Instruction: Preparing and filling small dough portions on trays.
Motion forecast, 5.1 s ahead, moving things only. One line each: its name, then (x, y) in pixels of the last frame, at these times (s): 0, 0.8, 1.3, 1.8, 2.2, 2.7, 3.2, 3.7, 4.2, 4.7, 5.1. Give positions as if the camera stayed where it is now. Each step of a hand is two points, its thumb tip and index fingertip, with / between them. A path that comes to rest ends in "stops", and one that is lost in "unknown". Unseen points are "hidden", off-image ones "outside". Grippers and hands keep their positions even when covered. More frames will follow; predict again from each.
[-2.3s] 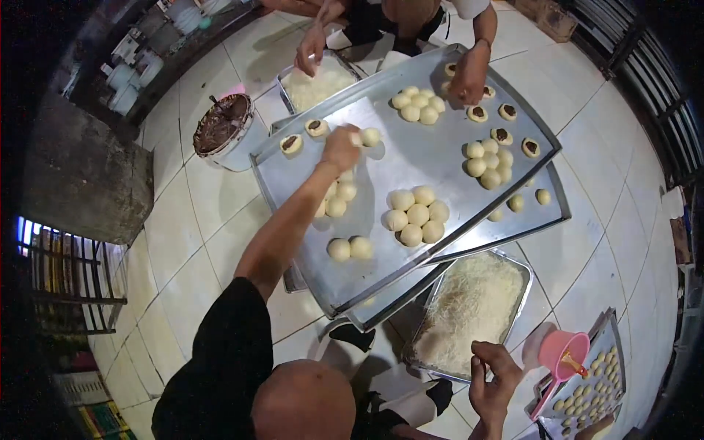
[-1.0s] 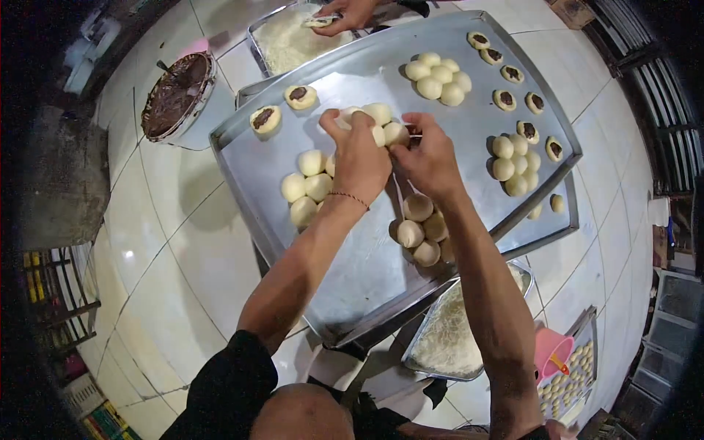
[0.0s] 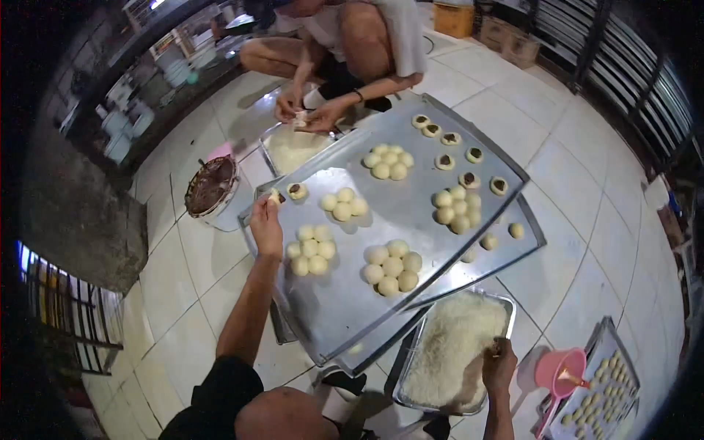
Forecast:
chocolate-filled dough portion: (274, 198) (450, 346) (456, 356) (468, 368) (468, 364) (465, 364) (460, 358) (327, 190) (334, 189) stops
chocolate-filled dough portion: (297, 190) (297, 190) (297, 190) (297, 190) (297, 190) (297, 190) (297, 190) (297, 190) (297, 189) (350, 198) (454, 347)
left hand: (271, 202)/(273, 199) (440, 327)/(454, 334) (450, 356)/(460, 340) (456, 370)/(481, 339) (463, 373)/(477, 344) (461, 372)/(472, 346) (449, 340)/(462, 347) (334, 194)/(331, 180) (297, 195)/(289, 183) (329, 192)/(336, 178) (441, 334)/(453, 334)
right hand: (487, 354)/(491, 345) (476, 373)/(478, 359) (472, 368)/(487, 352) (466, 374)/(469, 367) (474, 372)/(476, 367) (476, 374)/(476, 373) (466, 375)/(469, 367) (452, 382)/(451, 372) (483, 371)/(485, 362) (480, 377)/(480, 374) (467, 367)/(471, 357)

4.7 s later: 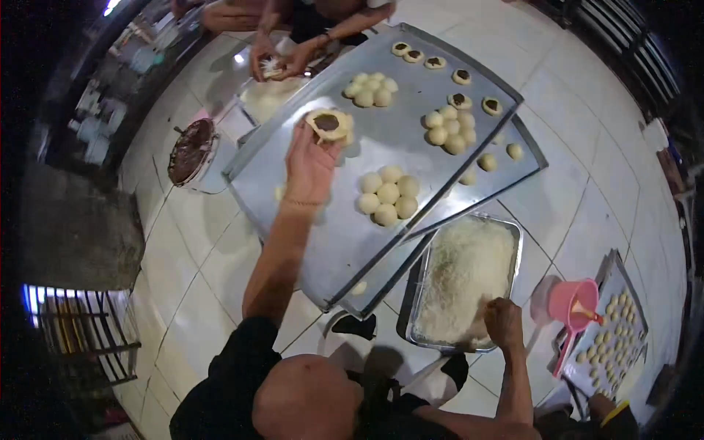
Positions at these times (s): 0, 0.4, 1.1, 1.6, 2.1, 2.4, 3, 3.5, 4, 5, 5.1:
chocolate-filled dough portion: (328, 124) (462, 274) (471, 290) (474, 291) (475, 293) (476, 295) (417, 276) (382, 130) (431, 85) (443, 86) (443, 86)
chocolate-filled dough portion: (460, 100) (460, 100) (460, 100) (460, 100) (460, 100) (460, 100) (460, 100) (460, 100) (460, 100) (474, 214) (458, 249)
left hand: (306, 125)/(312, 109) (447, 261)/(460, 261) (456, 297)/(468, 279) (451, 302)/(471, 272) (465, 302)/(474, 275) (463, 300)/(476, 280) (413, 279)/(428, 264) (383, 141)/(385, 116) (433, 96)/(429, 84) (468, 191)/(484, 198) (452, 237)/(465, 240)
right hand: (494, 308)/(493, 304) (480, 296)/(482, 284) (483, 304)/(493, 284) (474, 305)/(479, 291) (482, 307)/(484, 301) (489, 306)/(490, 303) (449, 315)/(450, 301) (465, 327)/(463, 320) (501, 333)/(500, 328) (491, 307)/(491, 298) (494, 307)/(493, 298)

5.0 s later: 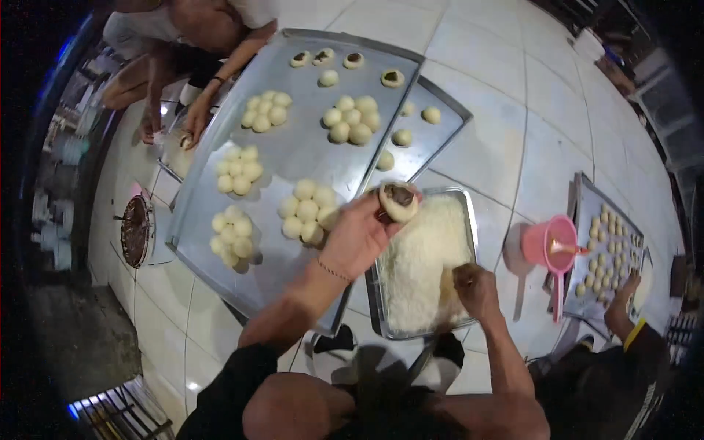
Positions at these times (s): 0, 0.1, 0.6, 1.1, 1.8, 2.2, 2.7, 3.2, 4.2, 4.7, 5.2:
chocolate-filled dough portion: (398, 200) (398, 239) (413, 266) (422, 275) (431, 272) (427, 276) (426, 275) (302, 88) (318, 90) stops
chocolate-filled dough portion: (393, 78) (393, 78) (393, 78) (393, 78) (393, 78) (393, 78) (393, 78) (393, 78) (416, 86) (406, 262) (419, 272)
left hand: (378, 183)/(402, 181) (382, 232)/(401, 228) (413, 272)/(420, 255) (403, 291)/(424, 252) (418, 286)/(417, 249) (420, 286)/(419, 254) (420, 277)/(437, 265) (311, 92)/(298, 81) (397, 81)/(406, 72) (395, 256)/(410, 253) (413, 282)/(423, 256)
right hand: (458, 281)/(455, 272) (461, 281)/(458, 271) (427, 286)/(429, 266) (427, 293)/(431, 283) (443, 291)/(444, 276) (441, 294)/(441, 283) (437, 290)/(435, 284) (465, 265)/(463, 255) (453, 280)/(453, 272) (432, 279)/(432, 263) (432, 292)/(435, 269)

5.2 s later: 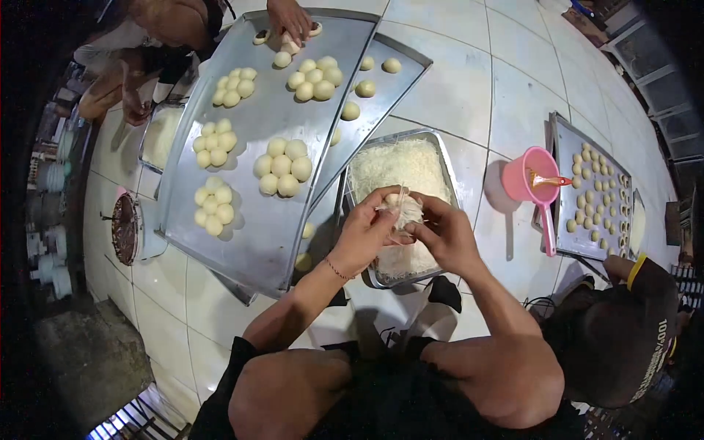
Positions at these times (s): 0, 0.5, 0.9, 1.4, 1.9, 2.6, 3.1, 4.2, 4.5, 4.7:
chocolate-filled dough portion: (400, 210) (397, 194) (404, 199) (408, 199) (386, 170) (302, 54) stops
chocolate-filled dough portion: (283, 30) (283, 30) (283, 30) (283, 30) (283, 30) (283, 30) (293, 29) (392, 199) (406, 214) (410, 215)
left hand: (394, 217)/(401, 191) (386, 203)/(387, 164) (403, 205)/(391, 160) (401, 203)/(399, 177) (379, 162)/(403, 169) (256, 88)/(265, 86) (286, 32)/(281, 33) (396, 209)/(401, 193) (395, 222)/(402, 194) (389, 216)/(409, 199)
right hand: (415, 224)/(413, 199) (416, 216)/(411, 203) (421, 210)/(419, 201) (423, 205)/(424, 198) (405, 176)/(401, 163) (312, 50)/(317, 51) (437, 194)/(430, 179) (402, 217)/(397, 190) (425, 226)/(420, 200) (423, 222)/(415, 208)

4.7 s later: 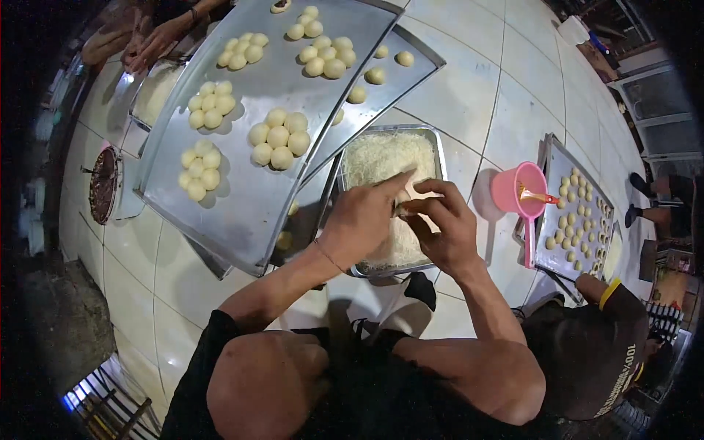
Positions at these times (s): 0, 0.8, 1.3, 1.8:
left hand: (380, 205)/(401, 191) (386, 209)/(388, 170) (387, 220)/(388, 191) (391, 203)/(397, 177)

